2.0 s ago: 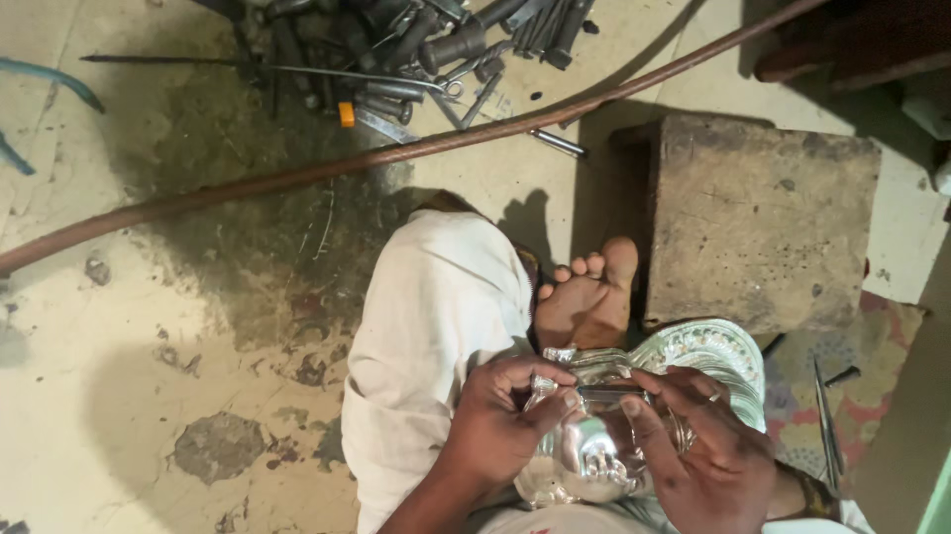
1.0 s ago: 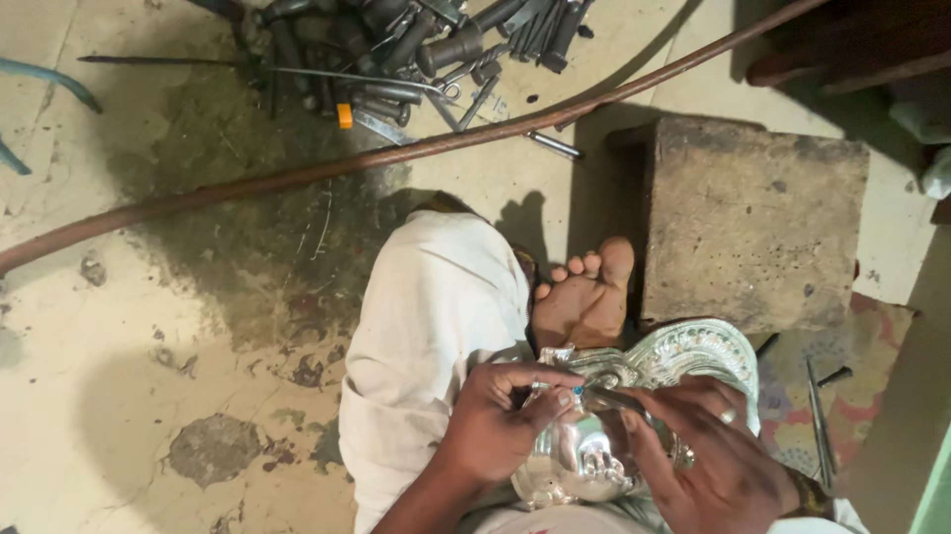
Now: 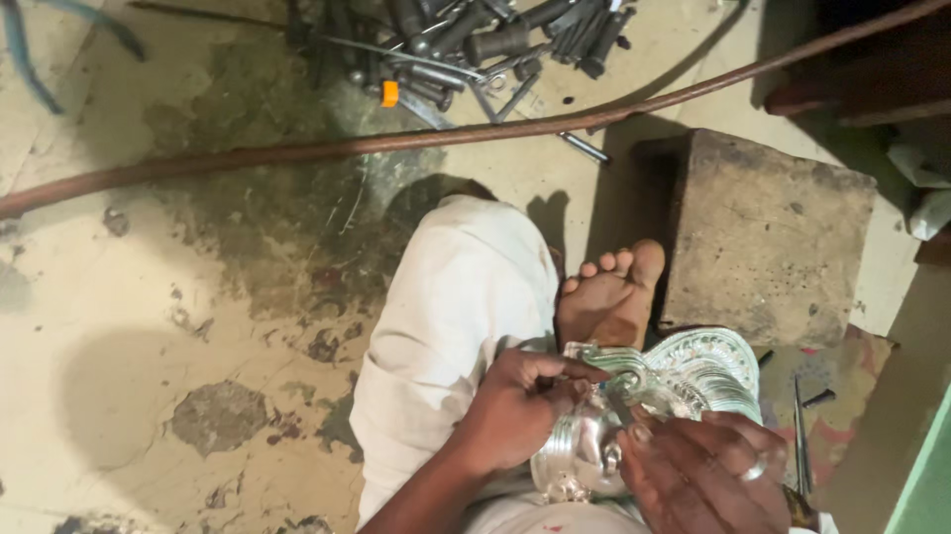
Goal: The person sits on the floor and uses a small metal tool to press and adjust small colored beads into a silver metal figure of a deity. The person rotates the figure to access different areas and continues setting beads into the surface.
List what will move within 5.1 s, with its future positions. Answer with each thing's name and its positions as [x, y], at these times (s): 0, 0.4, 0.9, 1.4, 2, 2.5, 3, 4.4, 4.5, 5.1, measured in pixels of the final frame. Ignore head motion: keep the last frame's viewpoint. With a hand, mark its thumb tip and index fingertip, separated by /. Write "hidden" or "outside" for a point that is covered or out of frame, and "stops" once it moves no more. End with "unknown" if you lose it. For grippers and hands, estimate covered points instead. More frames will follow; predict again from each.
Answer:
small flat metal tool: [621, 411] [610, 404] [644, 389] [638, 379] [637, 383] [645, 364] [626, 358] [615, 398] [622, 406] [629, 407]
right hand: [632, 437]/[634, 429] [629, 446]/[622, 423] [672, 401]/[680, 372] [663, 389]/[675, 358] [654, 395]/[673, 362] [675, 376]/[688, 336] [657, 371]/[667, 336] [634, 424]/[644, 410] [627, 420]/[643, 415] [625, 424]/[637, 416]

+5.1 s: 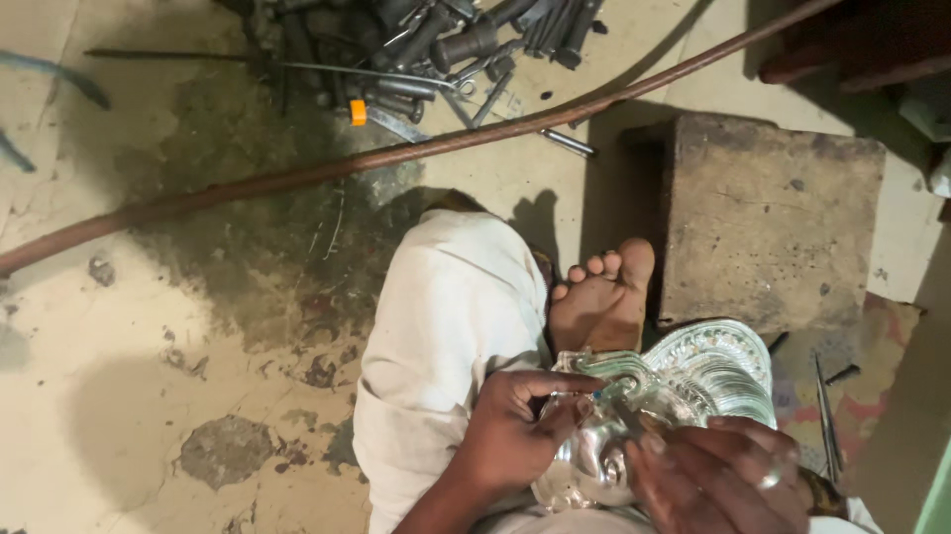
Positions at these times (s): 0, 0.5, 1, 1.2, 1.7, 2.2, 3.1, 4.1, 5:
silver deity figure: [649, 414] [648, 417] [637, 417] [620, 426] [615, 432] [606, 432] [627, 428] [644, 412] [638, 406]
small flat metal tool: [629, 420] [644, 412] [595, 406] [598, 378] hidden hidden hidden [620, 367] [624, 398]
left hand: [580, 405]/[597, 387] [581, 404]/[594, 385] [568, 415]/[590, 393] [566, 416]/[588, 370] [564, 413]/[570, 346] [560, 412]/[564, 339] [566, 412]/[561, 340] [581, 403]/[568, 353] [562, 396]/[574, 382]
right hand: [626, 436]/[637, 430] [647, 433]/[663, 421] [616, 478]/[597, 427] [630, 440]/[617, 409] [635, 467]/[571, 394] [639, 447]/[567, 401] [633, 447]/[579, 399] [646, 378]/[659, 340] [631, 411]/[658, 391]

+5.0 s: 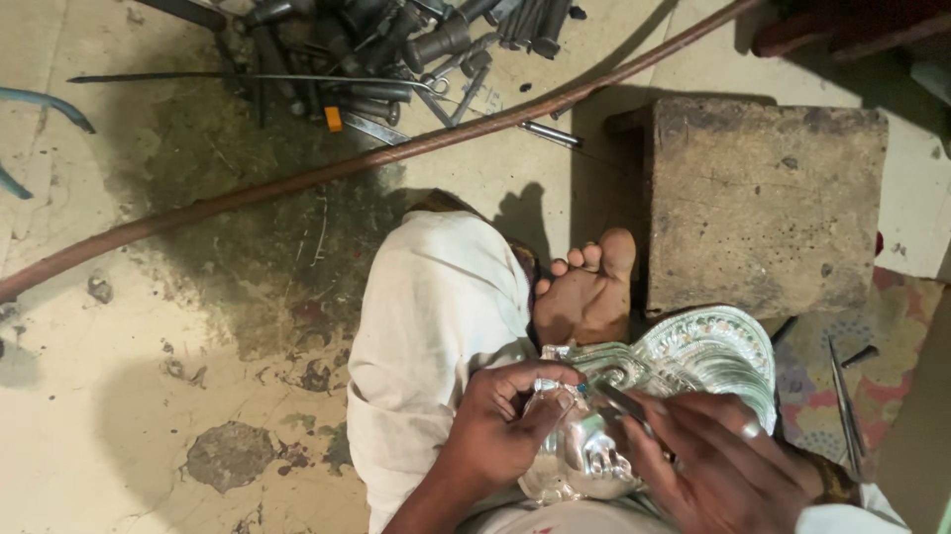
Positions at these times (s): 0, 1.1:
silver deity figure: [643, 408] [660, 425]
small flat metal tool: [620, 400] [769, 395]
left hand: [564, 399]/[576, 385] [534, 355]/[552, 343]
right hand: [629, 413]/[653, 392] [796, 420]/[783, 406]

